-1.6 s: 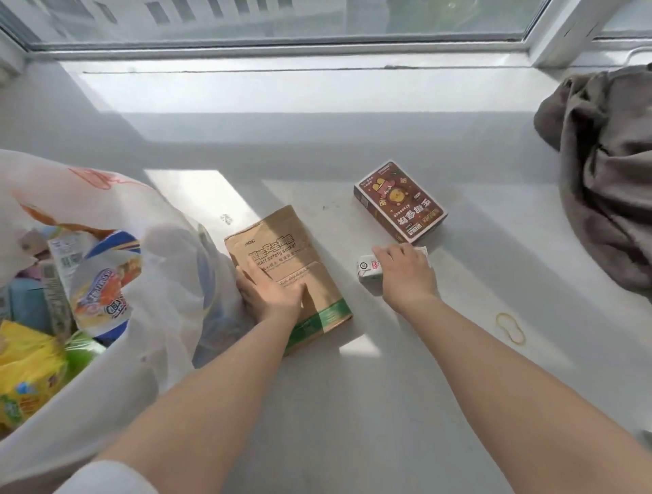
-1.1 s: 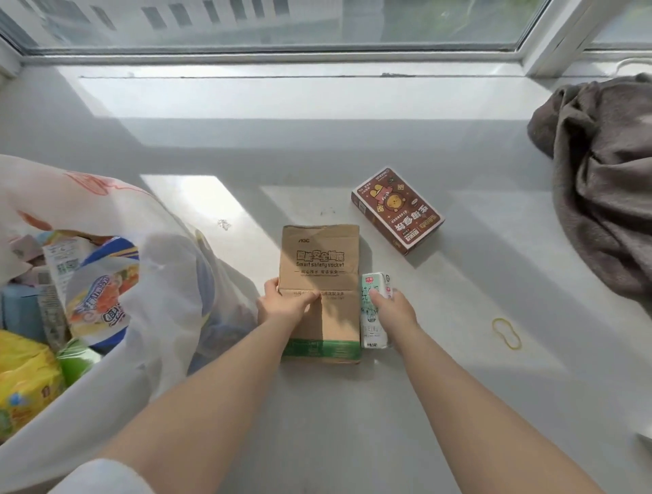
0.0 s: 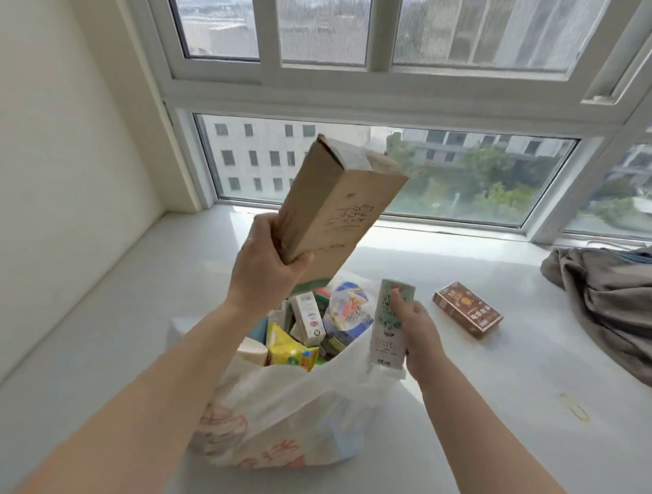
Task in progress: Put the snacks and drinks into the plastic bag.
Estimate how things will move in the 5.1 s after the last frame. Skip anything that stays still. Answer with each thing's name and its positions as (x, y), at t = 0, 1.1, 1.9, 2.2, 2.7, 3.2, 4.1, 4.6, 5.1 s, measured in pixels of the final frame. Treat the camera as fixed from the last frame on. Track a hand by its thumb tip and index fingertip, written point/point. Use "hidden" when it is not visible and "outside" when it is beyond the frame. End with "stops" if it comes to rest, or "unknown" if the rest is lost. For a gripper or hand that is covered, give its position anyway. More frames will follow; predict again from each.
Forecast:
brown cardboard box with green stripe: (334, 212) (303, 265) (301, 291) (312, 280) (313, 289) (281, 291) stops
small white and green drink carton: (391, 324) (416, 302) (304, 285) (282, 311) (276, 340) stops
dark red snack box: (468, 310) (468, 310) (468, 310) (468, 310) (468, 310) (468, 310) (467, 303) (459, 325) (473, 305)
left hand: (308, 253)/(283, 226) (256, 286)/(267, 260) (267, 312)/(277, 282) (228, 312)/(249, 302) (255, 288)/(269, 287) (403, 274)/(412, 274) (448, 375)/(422, 328) (433, 372)/(415, 337) (441, 338)/(444, 321)
right hand: (387, 292)/(384, 305) (430, 268)/(410, 277) (299, 262)/(309, 267) (276, 304)/(284, 291) (289, 346)/(301, 320) (444, 315)/(441, 321) (467, 328)/(479, 303) (455, 348)/(466, 316) (466, 315)/(476, 296)

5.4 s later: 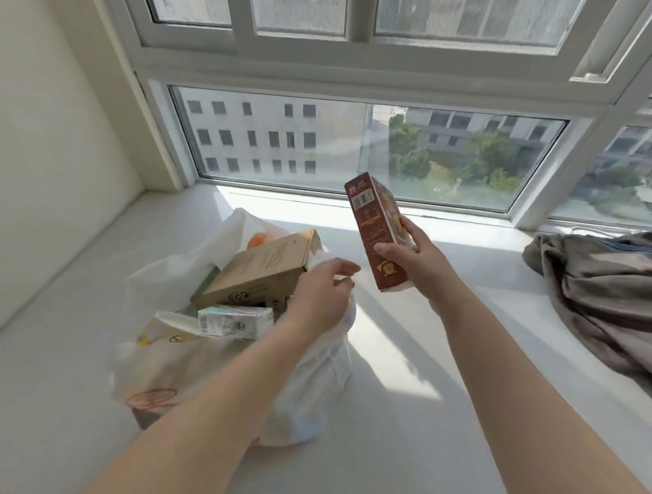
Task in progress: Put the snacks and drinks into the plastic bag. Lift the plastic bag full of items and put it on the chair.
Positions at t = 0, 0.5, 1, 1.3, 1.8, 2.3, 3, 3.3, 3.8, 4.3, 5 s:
brown cardboard box with green stripe: (259, 271) (259, 271) (259, 271) (259, 271) (259, 271) (259, 271) (259, 271) (259, 271) (259, 285) (274, 266) (121, 270)
dark red snack box: (380, 231) (160, 257) (132, 265) (121, 257) (16, 300) stops
white plastic bag of snacks: (234, 341) (234, 341) (232, 350) (207, 339) (171, 339) (214, 345) (174, 320) (181, 325) (219, 324) (230, 325) (198, 323)
left hand: (345, 273)/(361, 266) (187, 280)/(206, 266) (176, 261)/(177, 267) (127, 200)/(144, 212) (162, 182)/(168, 209) (216, 203)/(216, 226) (39, 142)/(53, 153) (85, 137)/(109, 143) (216, 300)/(252, 255) (263, 293)/(274, 273) (138, 149)/(147, 165)
right hand: (375, 250)/(389, 217) (229, 271)/(267, 226) (238, 299)/(248, 247) (236, 297)/(243, 247) (220, 264)/(230, 256) (352, 254)/(340, 265) (359, 142)/(348, 136) (351, 160)/(342, 155) (335, 176)/(323, 172) (323, 184)/(314, 177) (291, 162)/(305, 170)

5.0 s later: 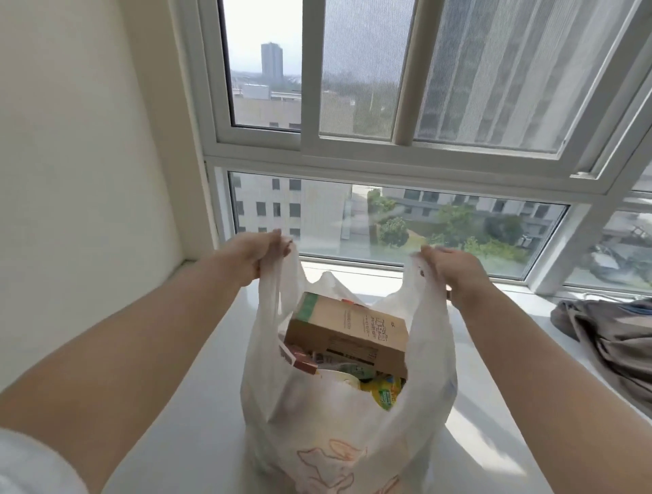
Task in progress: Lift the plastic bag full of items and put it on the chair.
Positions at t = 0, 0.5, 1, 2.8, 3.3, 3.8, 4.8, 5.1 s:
white plastic bag of snacks: (348, 392) (319, 401) (253, 492) hidden hidden hidden outside outside
left hand: (283, 232)/(288, 245) (243, 202)/(255, 224) (75, 233)/(112, 274) unknown
right hand: (418, 244)/(421, 250) (431, 228)/(437, 236) (294, 202)/(311, 210) unknown

